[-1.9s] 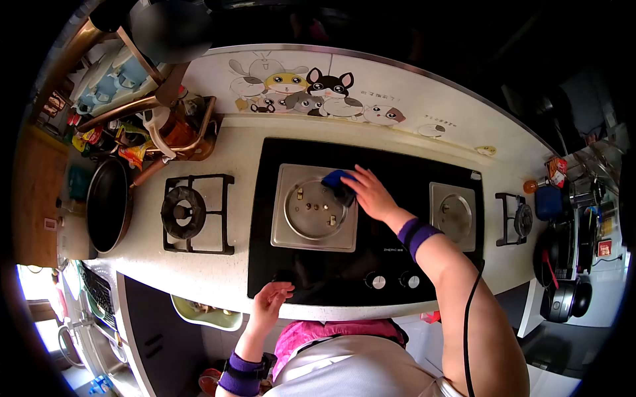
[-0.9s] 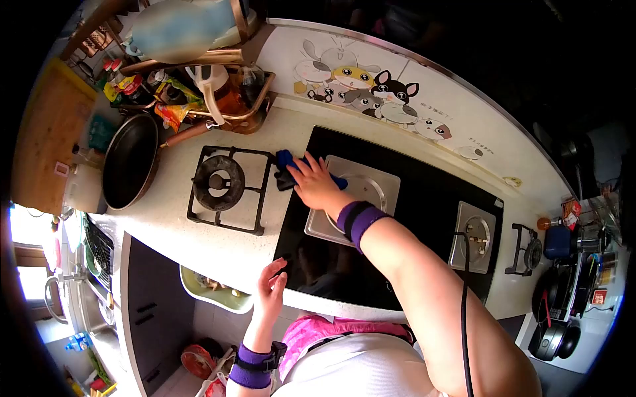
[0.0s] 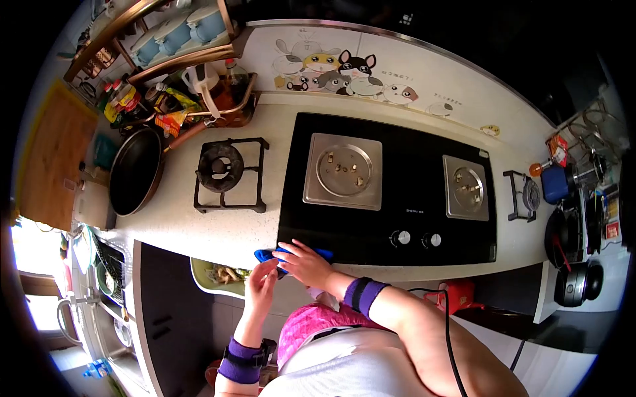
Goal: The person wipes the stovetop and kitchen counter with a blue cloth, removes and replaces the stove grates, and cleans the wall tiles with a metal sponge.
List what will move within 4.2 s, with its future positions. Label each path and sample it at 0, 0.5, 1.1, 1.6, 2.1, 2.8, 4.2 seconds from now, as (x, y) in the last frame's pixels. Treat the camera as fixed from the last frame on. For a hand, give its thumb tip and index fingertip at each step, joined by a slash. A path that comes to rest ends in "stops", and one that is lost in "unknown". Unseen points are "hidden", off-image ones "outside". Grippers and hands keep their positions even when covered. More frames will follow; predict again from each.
blue cloth: (278, 258) (369, 211) (281, 214) (330, 194) (274, 205) (333, 263) (391, 261)
left hand: (274, 271)/(275, 261) (286, 272)/(289, 265) (264, 285)/(268, 280) (264, 277)/(269, 271) (262, 275)/(266, 268) (283, 280)/(288, 273) (373, 266)/(378, 260)
right hand: (290, 272)/(278, 261) (368, 235)/(374, 213) (294, 226)/(287, 209) (321, 214)/(332, 194) (276, 230)/(274, 213) (344, 281)/(337, 270) (398, 277)/(396, 266)

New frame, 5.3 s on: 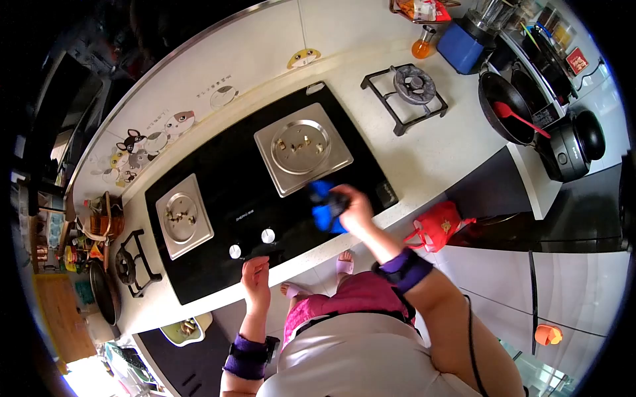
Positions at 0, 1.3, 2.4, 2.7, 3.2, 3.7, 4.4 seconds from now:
blue cloth: (327, 207) (368, 168) (460, 121) (426, 158) (432, 151) (442, 134) (350, 70)
square stove grate with grey burner head: (405, 95) (405, 95) (405, 95) (405, 96) (414, 87) (435, 81) (437, 79)
left hand: (265, 266)/(264, 260) (293, 253)/(296, 247) (394, 121)/(381, 117) (391, 119)/(387, 118) (400, 104)/(397, 104) (425, 98)/(423, 99) (353, 106)/(346, 103)
right hand: (332, 204)/(328, 193) (360, 187)/(357, 165) (458, 136)/(459, 120) (430, 180)/(422, 157) (440, 171)/(432, 148) (440, 153)/(444, 127) (350, 81)/(350, 61)

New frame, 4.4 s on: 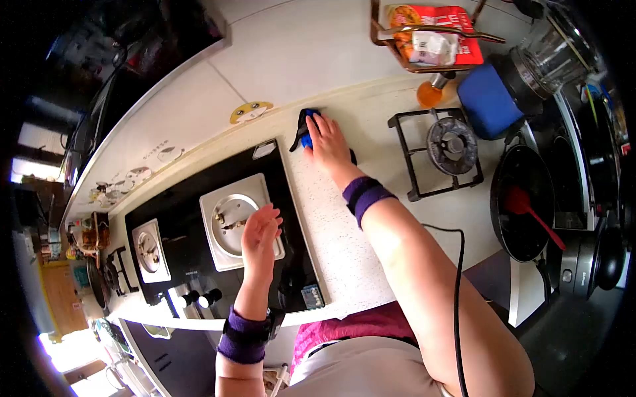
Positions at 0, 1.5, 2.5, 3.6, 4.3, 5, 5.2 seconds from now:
blue cloth: (309, 130) (357, 318) (287, 151) (307, 234) (292, 184) (326, 299) (345, 339)
left hand: (271, 220)/(271, 206) (302, 262)/(306, 254) (288, 275)/(290, 268) (287, 295)/(290, 288) (290, 300)/(293, 293) (278, 313)/(282, 305) (270, 325)/(273, 318)
right hand: (308, 145)/(311, 116) (372, 323)/(361, 323) (285, 174)/(279, 151) (314, 254)/(300, 232) (297, 194)/(285, 173) (335, 317)/(322, 305) (354, 342)/(341, 336)

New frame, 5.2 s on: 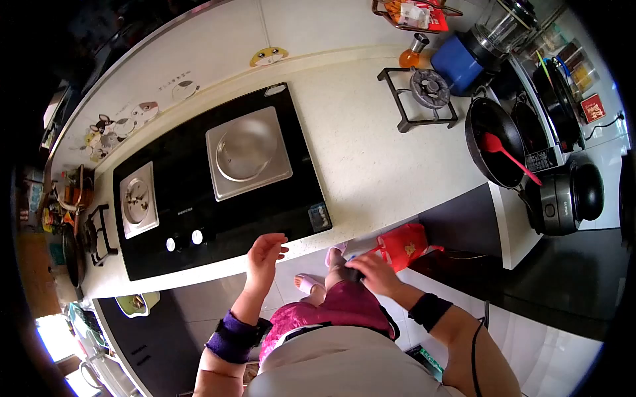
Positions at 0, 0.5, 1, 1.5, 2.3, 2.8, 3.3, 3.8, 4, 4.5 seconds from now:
blue cloth: (354, 270) (341, 231) (225, 275) (233, 251) (125, 278) (149, 275) (108, 276) stops
left hand: (277, 245)/(281, 237) (232, 290)/(236, 284) (209, 293)/(210, 287) (176, 301)/(174, 296) (134, 312)/(132, 309) (121, 295)/(121, 291) (95, 296)/(97, 293) (87, 255)/(86, 250) (88, 248)/(89, 244) (82, 250)/(81, 244)
right hand: (364, 272)/(351, 262) (340, 251)/(337, 234) (236, 291)/(219, 279) (242, 273)/(221, 260) (126, 291)/(120, 284) (150, 289)/(135, 277) (107, 285)/(100, 280) (94, 244)/(95, 228) (96, 240)/(99, 225) (87, 239)/(87, 223)

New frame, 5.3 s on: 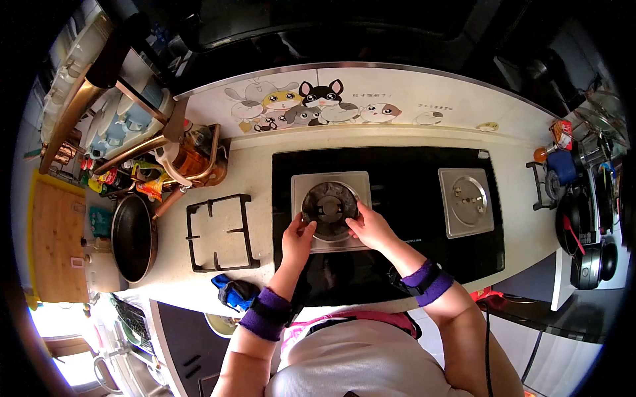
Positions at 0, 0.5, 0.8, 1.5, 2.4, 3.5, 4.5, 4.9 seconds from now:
black square stove grate: (221, 233) (221, 233) (221, 233) (221, 233) (221, 234) (331, 210) stops
left hand: (314, 222)/(304, 211) (316, 221)/(307, 212) (316, 219)/(309, 209) (307, 224)/(296, 211) (194, 262)/(195, 253) (297, 240)/(293, 229) (203, 286)/(199, 276) (205, 294)/(205, 285)
right hand: (346, 221)/(354, 204) (347, 220)/(359, 204) (347, 221)/(358, 206) (350, 219)/(361, 206) (248, 253)/(252, 247) (367, 229)/(367, 224) (235, 307)/(222, 292) (222, 295)/(227, 282)

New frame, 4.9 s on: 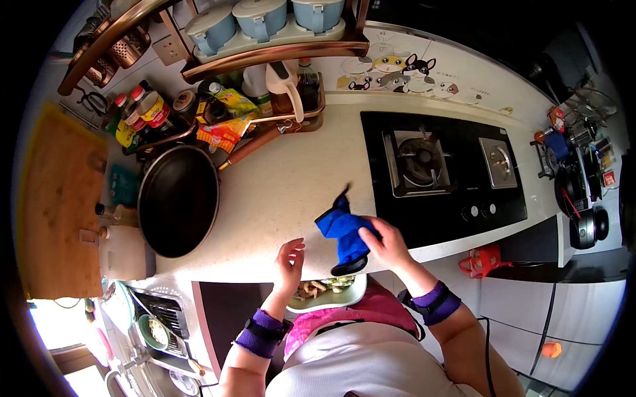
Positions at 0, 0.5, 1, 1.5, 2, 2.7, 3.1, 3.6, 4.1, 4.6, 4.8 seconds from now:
blue cloth: (347, 232) (335, 185) (300, 224) (326, 174) (325, 171) (308, 146) (300, 153) (308, 155) (328, 152) (256, 166) (246, 202)
left hand: (300, 252)/(301, 241) (264, 255)/(264, 244) (239, 258)/(236, 247) (254, 250)/(252, 236) (255, 249)/(253, 235) (254, 249)/(250, 236) (253, 249)/(250, 237) stops
right hand: (361, 231)/(361, 218) (319, 201)/(322, 176) (299, 236)/(285, 225) (326, 183)/(329, 163) (315, 189)/(326, 162) (303, 150)/(309, 131) (309, 163)/(306, 145) (316, 164)/(313, 148) (330, 163)/(333, 143) (257, 166)/(252, 156) (260, 208)/(245, 200)

